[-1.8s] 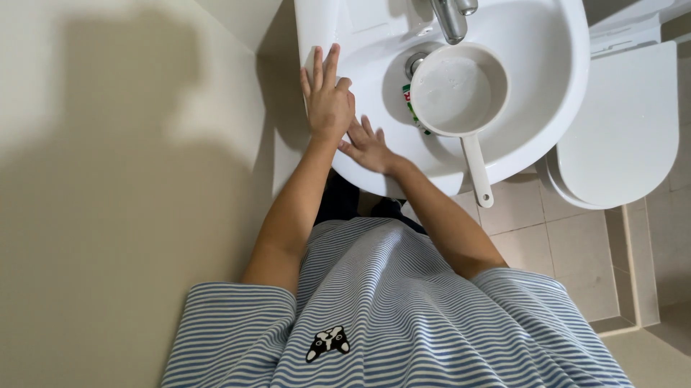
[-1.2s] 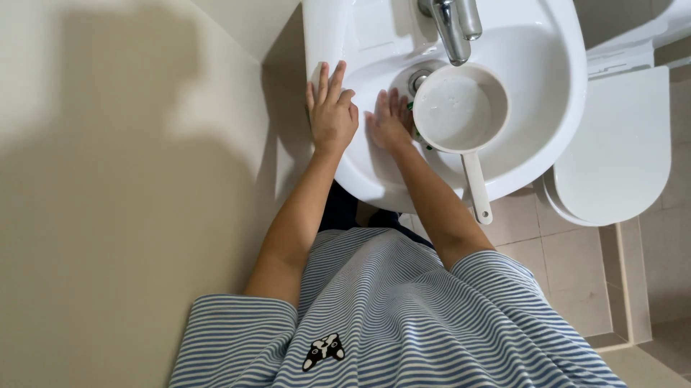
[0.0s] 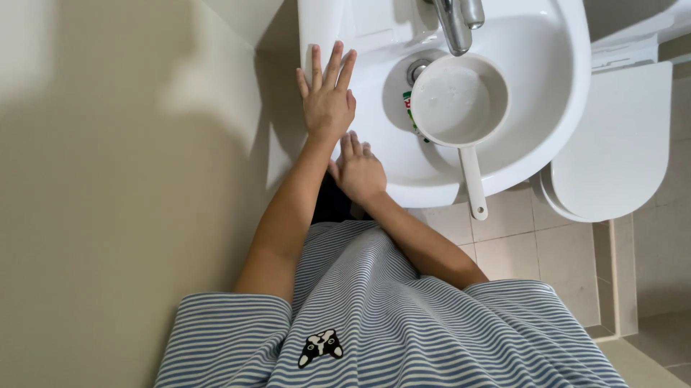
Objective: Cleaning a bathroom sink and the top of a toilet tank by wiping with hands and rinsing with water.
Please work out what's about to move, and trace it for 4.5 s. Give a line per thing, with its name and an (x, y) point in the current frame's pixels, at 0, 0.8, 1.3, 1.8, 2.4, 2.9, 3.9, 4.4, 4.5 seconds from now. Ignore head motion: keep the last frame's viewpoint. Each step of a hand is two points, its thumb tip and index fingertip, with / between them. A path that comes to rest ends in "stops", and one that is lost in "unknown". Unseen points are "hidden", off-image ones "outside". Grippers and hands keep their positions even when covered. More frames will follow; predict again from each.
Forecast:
left hand: (348, 93)/(354, 52) (350, 91)/(350, 85) (352, 84)/(347, 90) (348, 85)/(347, 69) (358, 95)/(352, 52) (349, 86)/(351, 61) (419, 130)/(420, 126) (401, 162)/(393, 159) (402, 167)/(393, 165)
right hand: (329, 165)/(349, 136) (345, 146)/(349, 118) (345, 134)/(348, 108) (347, 145)/(349, 121) (350, 187)/(350, 150) (346, 173)/(358, 145) (428, 189)/(431, 181) (414, 190)/(421, 179) (414, 189)/(423, 182)

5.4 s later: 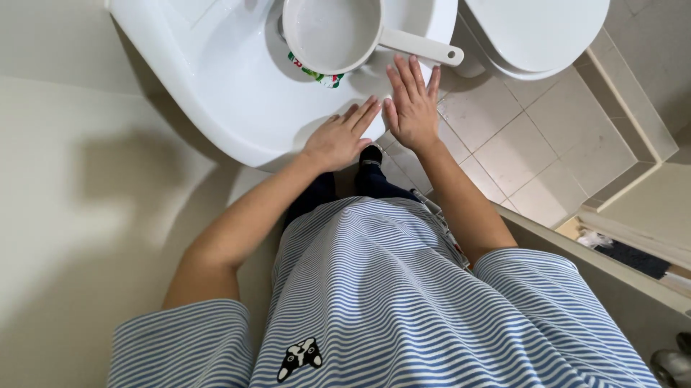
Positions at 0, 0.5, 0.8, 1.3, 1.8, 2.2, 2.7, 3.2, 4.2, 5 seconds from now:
left hand: (369, 141)/(373, 100) (364, 121)/(358, 98) (364, 126)/(349, 118) (360, 141)/(356, 117) (387, 112)/(399, 92) (368, 111)/(374, 86) (343, 152)/(327, 140) (294, 131)/(283, 110) (205, 105)/(187, 83) (219, 112)/(185, 97)
right hand: (387, 99)/(390, 69) (376, 105)/(374, 73) (373, 99)/(373, 94) (366, 120)/(376, 114) (359, 123)/(354, 98) (361, 121)/(362, 108) (377, 119)/(373, 108) (368, 101)/(371, 81) (336, 37)/(337, 40) (394, 89)/(389, 80)

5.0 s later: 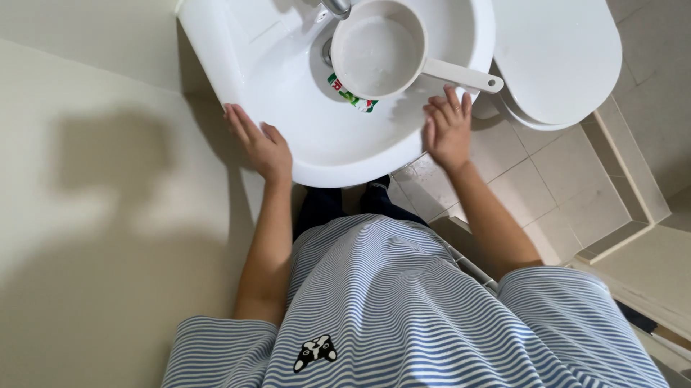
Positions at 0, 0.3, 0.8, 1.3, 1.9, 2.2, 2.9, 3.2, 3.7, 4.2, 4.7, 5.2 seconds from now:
left hand: (259, 122)/(231, 105) (342, 136)/(338, 131) (380, 151)/(376, 142) (380, 150)/(380, 133) (401, 144)/(402, 113) (384, 145)/(377, 128) (404, 65)/(399, 69) (411, 60)/(408, 75) (320, 124)/(306, 102) (313, 108)/(299, 85) (316, 101)/(304, 76) (313, 93)/(300, 66)
right hand: (427, 120)/(422, 111) (402, 148)/(396, 130) (406, 152)/(404, 126) (406, 127)/(435, 106) (425, 128)/(435, 103) (419, 102)/(419, 99) (388, 117)/(397, 131) (387, 120)/(395, 130) (385, 123)/(392, 128) (384, 124)/(389, 127) (387, 122)/(392, 125) (390, 123)/(395, 126)

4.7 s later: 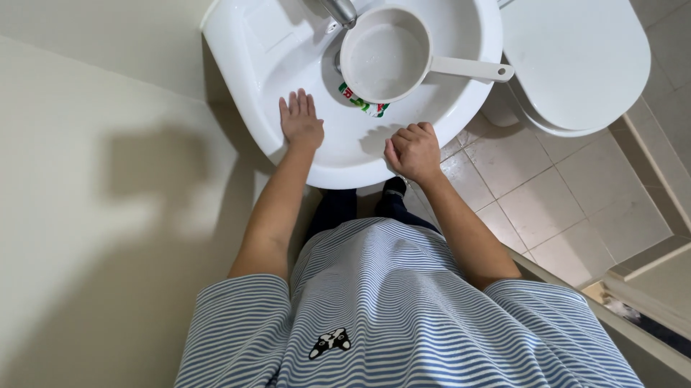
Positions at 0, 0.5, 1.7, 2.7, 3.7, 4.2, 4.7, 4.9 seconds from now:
left hand: (323, 119)/(312, 95) (320, 112)/(309, 86) (370, 152)/(370, 141) (292, 136)/(273, 103) (316, 148)/(314, 137) (391, 162)/(383, 143) (290, 128)/(255, 109) (258, 107)/(228, 92)
right hand: (389, 142)/(395, 145) (392, 143)/(397, 146) (398, 143)/(405, 147) (422, 125)/(420, 118) (374, 174)/(366, 153) (412, 148)/(417, 120) (421, 116)/(441, 84) (343, 163)/(332, 139)

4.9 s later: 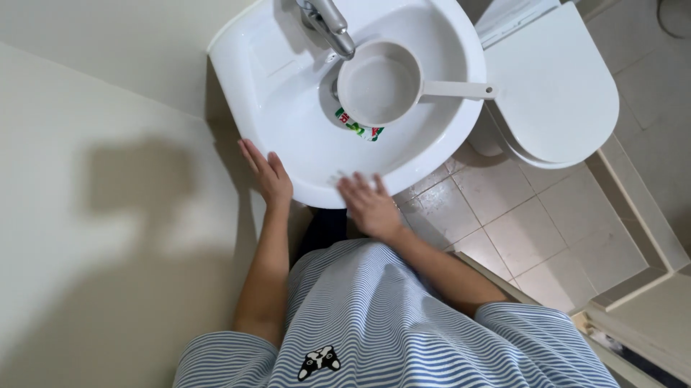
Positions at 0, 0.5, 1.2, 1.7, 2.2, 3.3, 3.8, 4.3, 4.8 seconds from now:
white plastic water dipper: (385, 84) (385, 84) (385, 84) (385, 84) (385, 84) (509, 4) outside stops
left hand: (272, 153)/(244, 139) (235, 99)/(262, 105) (257, 77)/(243, 46) (269, 80)/(262, 51) (360, 112)/(364, 99) (424, 68)/(429, 78) outside outside outside
right hand: (351, 205)/(341, 183) (281, 164)/(261, 151) (257, 70)/(254, 43) (280, 90)/(274, 60) (382, 98)/(380, 97) (543, 70)/(531, 74) outside outside outside

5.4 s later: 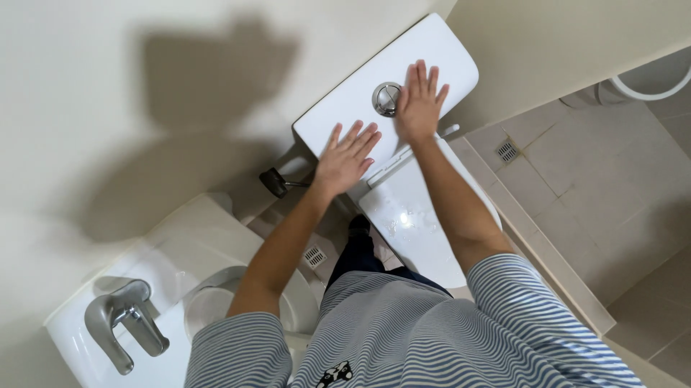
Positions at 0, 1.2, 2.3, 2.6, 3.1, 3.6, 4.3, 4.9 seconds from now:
left hand: (376, 160)/(382, 129) (376, 132)/(369, 102) (365, 147)/(352, 118) (399, 134)/(381, 107) (378, 183)/(348, 148) (392, 134)/(394, 102) (363, 167)/(346, 137) (400, 160)/(398, 124)
right hand: (404, 88)/(414, 64) (389, 106)/(401, 78) (371, 142)/(367, 113) (419, 95)/(429, 66) (422, 91)/(444, 65) (412, 129)/(413, 99) (381, 146)/(377, 119) (429, 110)/(440, 82)

